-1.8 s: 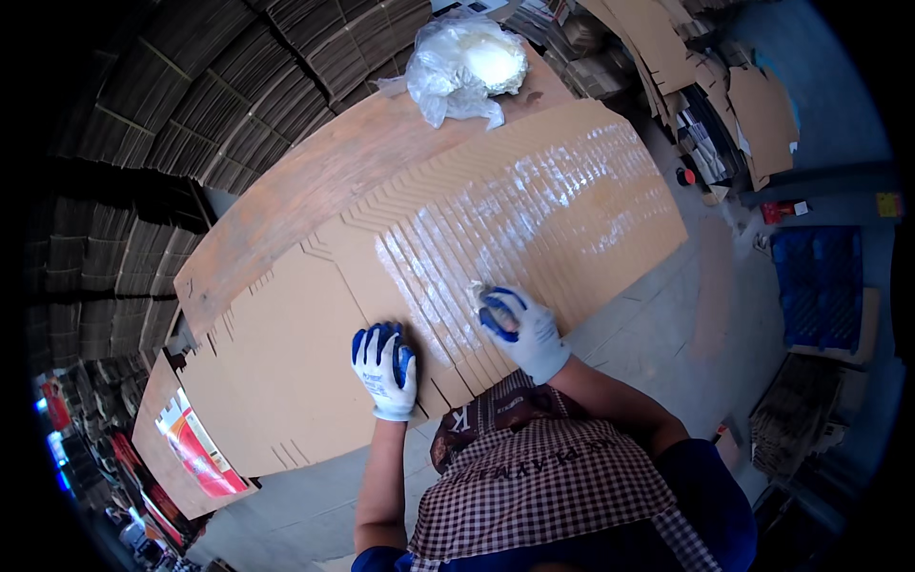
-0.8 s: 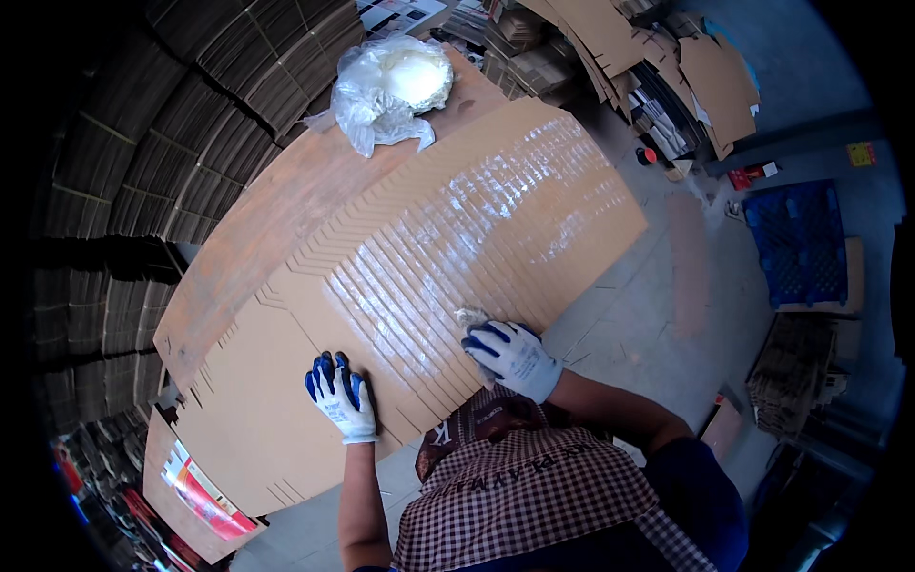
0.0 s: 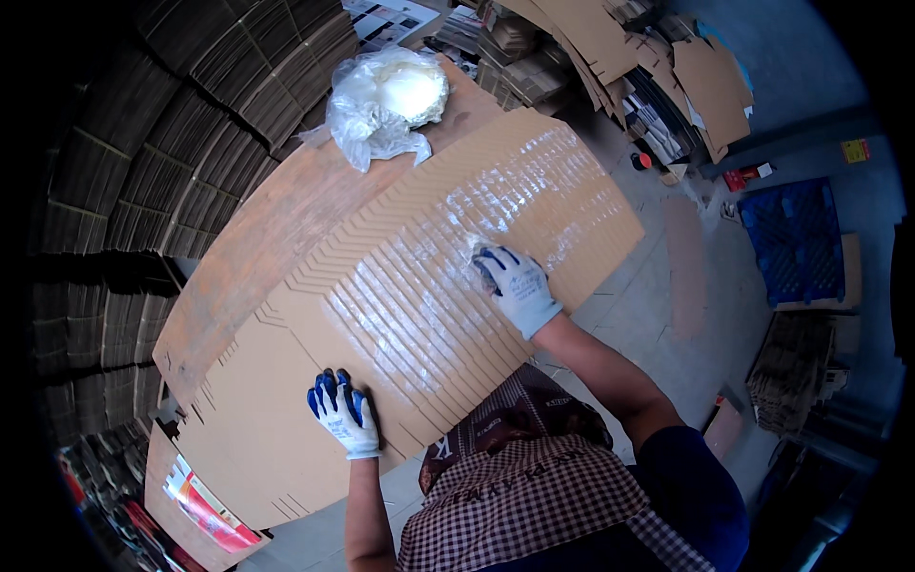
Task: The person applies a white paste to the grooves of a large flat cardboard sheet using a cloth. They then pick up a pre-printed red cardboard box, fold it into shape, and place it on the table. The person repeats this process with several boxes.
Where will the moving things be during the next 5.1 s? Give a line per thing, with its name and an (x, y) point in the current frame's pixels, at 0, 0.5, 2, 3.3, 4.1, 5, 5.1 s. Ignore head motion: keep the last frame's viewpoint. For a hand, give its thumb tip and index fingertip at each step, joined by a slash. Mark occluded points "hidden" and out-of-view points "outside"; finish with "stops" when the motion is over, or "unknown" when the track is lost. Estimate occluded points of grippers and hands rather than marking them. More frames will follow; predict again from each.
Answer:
paste-covered glue brush: (483, 257) (473, 250) (445, 215) (501, 263) (517, 219) (534, 149) (540, 143)
right hand: (486, 291)/(477, 265) (478, 280)/(468, 257) (447, 225)/(446, 212) (508, 297)/(497, 276) (519, 239)/(510, 218) (528, 151)/(550, 137) (529, 145)/(552, 135)

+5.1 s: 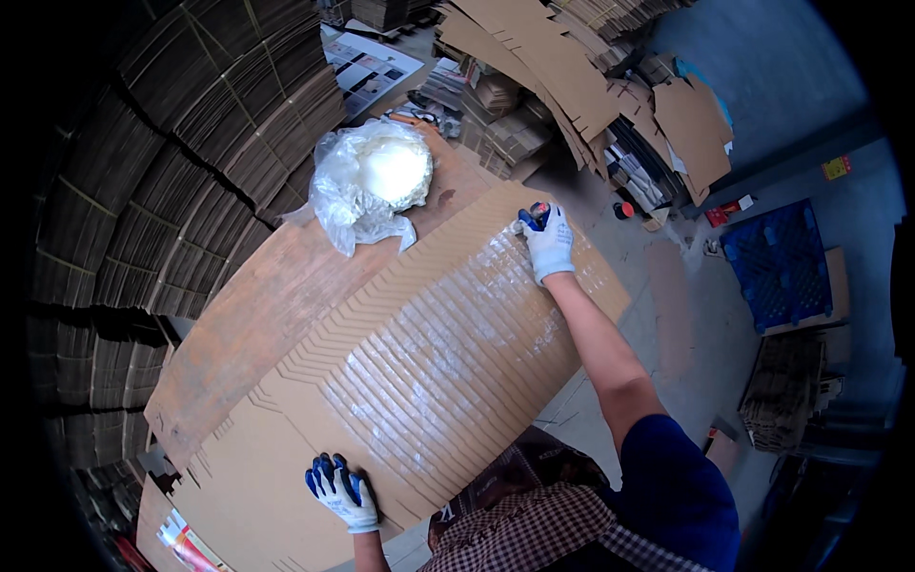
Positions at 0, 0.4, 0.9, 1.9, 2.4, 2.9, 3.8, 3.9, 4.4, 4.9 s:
paste-covered glue brush: (528, 219) (540, 221) (522, 228) (532, 321) (501, 376) (517, 332) (506, 374) (524, 350) (505, 391) (498, 381)
right hand: (516, 221)/(539, 209) (531, 225)/(551, 214) (519, 229)/(542, 216) (541, 357)/(532, 331) (515, 404)/(503, 384) (526, 353)/(523, 334) (510, 390)/(507, 367) (525, 365)/(526, 343) (508, 406)/(508, 382) (501, 402)/(502, 377)

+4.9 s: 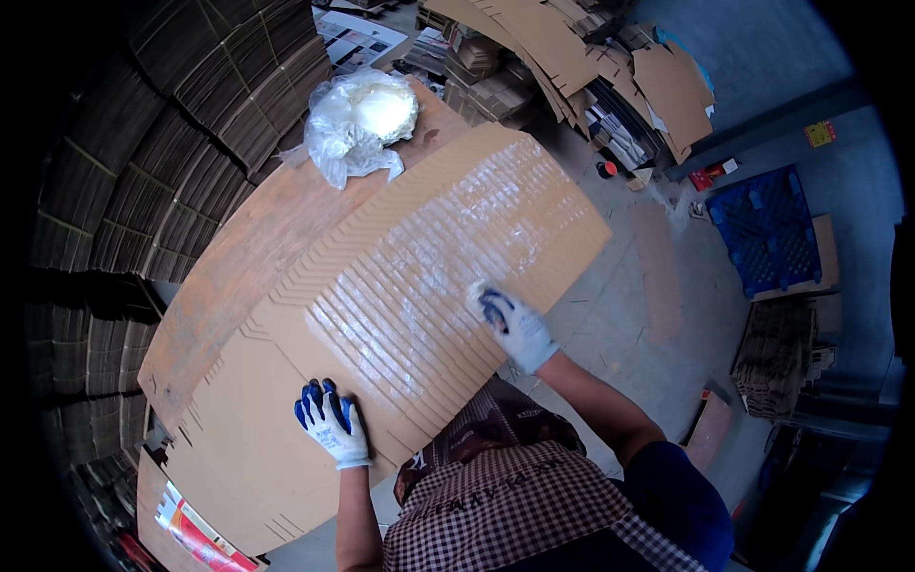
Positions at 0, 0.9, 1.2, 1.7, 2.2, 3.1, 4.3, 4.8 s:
paste-covered glue brush: (483, 300) (442, 282) (426, 277) (465, 246) (513, 303) (558, 274) (533, 278) (520, 250)
left hand: (346, 402)/(328, 384) (348, 402)/(329, 383) (347, 401)/(327, 383) (346, 401)/(328, 382) (344, 404)/(327, 383) (325, 416)/(309, 396) (549, 359)/(544, 343) (550, 358)/(546, 341)
right hand: (488, 322)/(487, 296) (446, 291)/(446, 270) (430, 285)/(424, 266) (462, 253)/(472, 234) (505, 310)/(523, 291) (556, 283)/(572, 264) (533, 298)/(536, 270) (534, 283)/(523, 260)

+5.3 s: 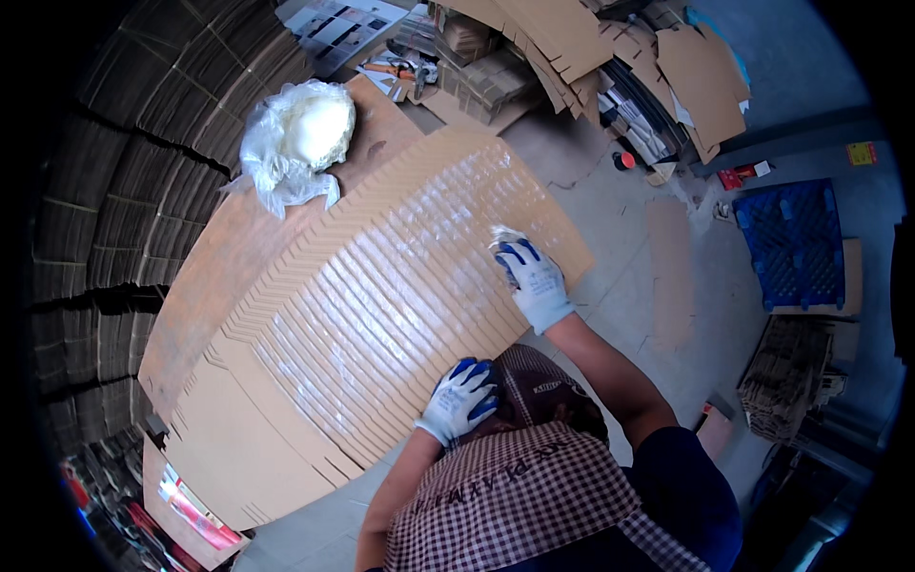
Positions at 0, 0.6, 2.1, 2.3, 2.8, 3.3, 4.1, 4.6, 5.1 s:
paste-covered glue brush: (505, 243) (503, 296) (536, 264) (544, 234) (562, 254) (577, 239) (323, 111) (342, 94) (498, 215)
left hand: (493, 406)/(493, 385) (492, 405)/(492, 386) (522, 377)/(523, 355) (524, 376)/(524, 354) (525, 375)/(524, 353) (525, 377)/(523, 353) (535, 367)/(534, 346) stops
right hand: (502, 280)/(498, 255) (520, 335)/(503, 318) (535, 275)/(546, 250) (537, 246)/(551, 224) (554, 262)/(570, 240) (574, 246)/(586, 227) (320, 123)/(325, 102) (327, 105)/(345, 85) (505, 212)/(512, 189)

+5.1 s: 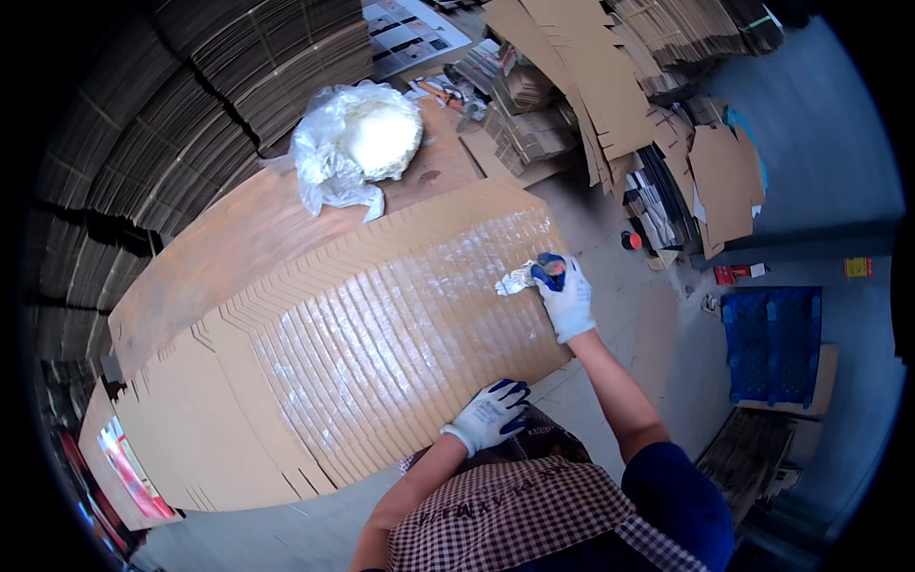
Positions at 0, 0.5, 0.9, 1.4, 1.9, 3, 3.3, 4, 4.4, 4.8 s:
paste-covered glue brush: (529, 276) (556, 290) (573, 275) (509, 297) (470, 337) (556, 243) (559, 226) (533, 202) (512, 207) (546, 218)
left hand: (523, 425)/(527, 400) (518, 424)/(522, 404) (516, 424)/(520, 404) (518, 423)/(520, 405) (512, 426)/(512, 411) (514, 423)/(516, 406) stops
right hand: (537, 275)/(548, 255) (544, 307)/(547, 285) (567, 293)/(570, 271) (503, 327)/(504, 300) (480, 360)/(475, 337) (555, 256)/(556, 239) (554, 229)/(562, 219) (523, 201)/(543, 194) (497, 206)/(517, 198) (542, 210)/(557, 206)

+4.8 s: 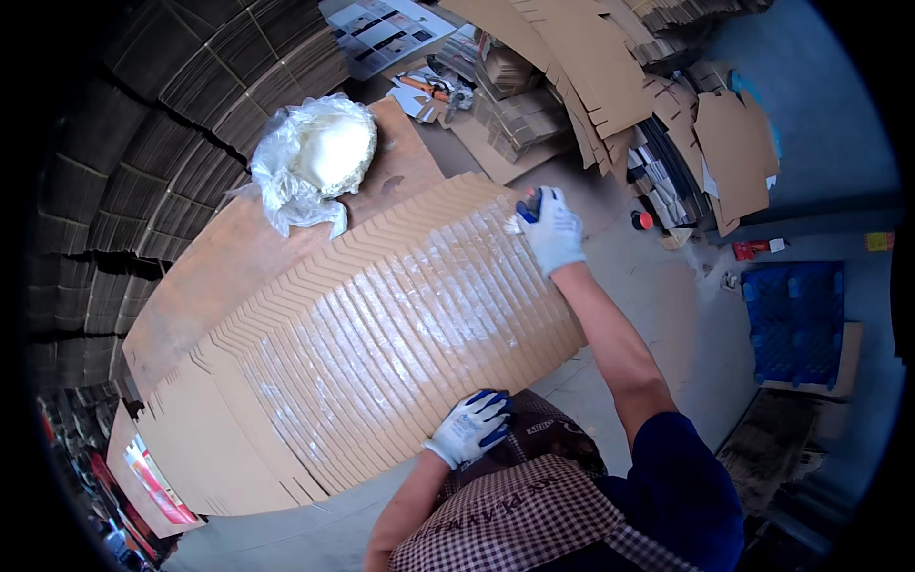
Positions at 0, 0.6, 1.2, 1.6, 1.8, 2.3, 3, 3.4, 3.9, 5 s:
paste-covered glue brush: (523, 213) (642, 292) (590, 276) (597, 284) (608, 279) (593, 279) (580, 240) (565, 219) (540, 208) (542, 185)
left hand: (503, 431)/(508, 412) (500, 431)/(502, 411) (551, 346)/(550, 336) (549, 339)/(543, 326) (550, 339)/(542, 326) (549, 338)/(542, 322) (550, 340)/(540, 329) stops
right hand: (517, 205)/(535, 198) (645, 297)/(650, 281) (602, 283)/(590, 265) (612, 294)/(598, 285) (625, 290)/(611, 278) (599, 288)/(590, 266) (583, 248)/(578, 229) (568, 228)/(562, 211) (543, 214)/(540, 197) (542, 194)/(541, 174)

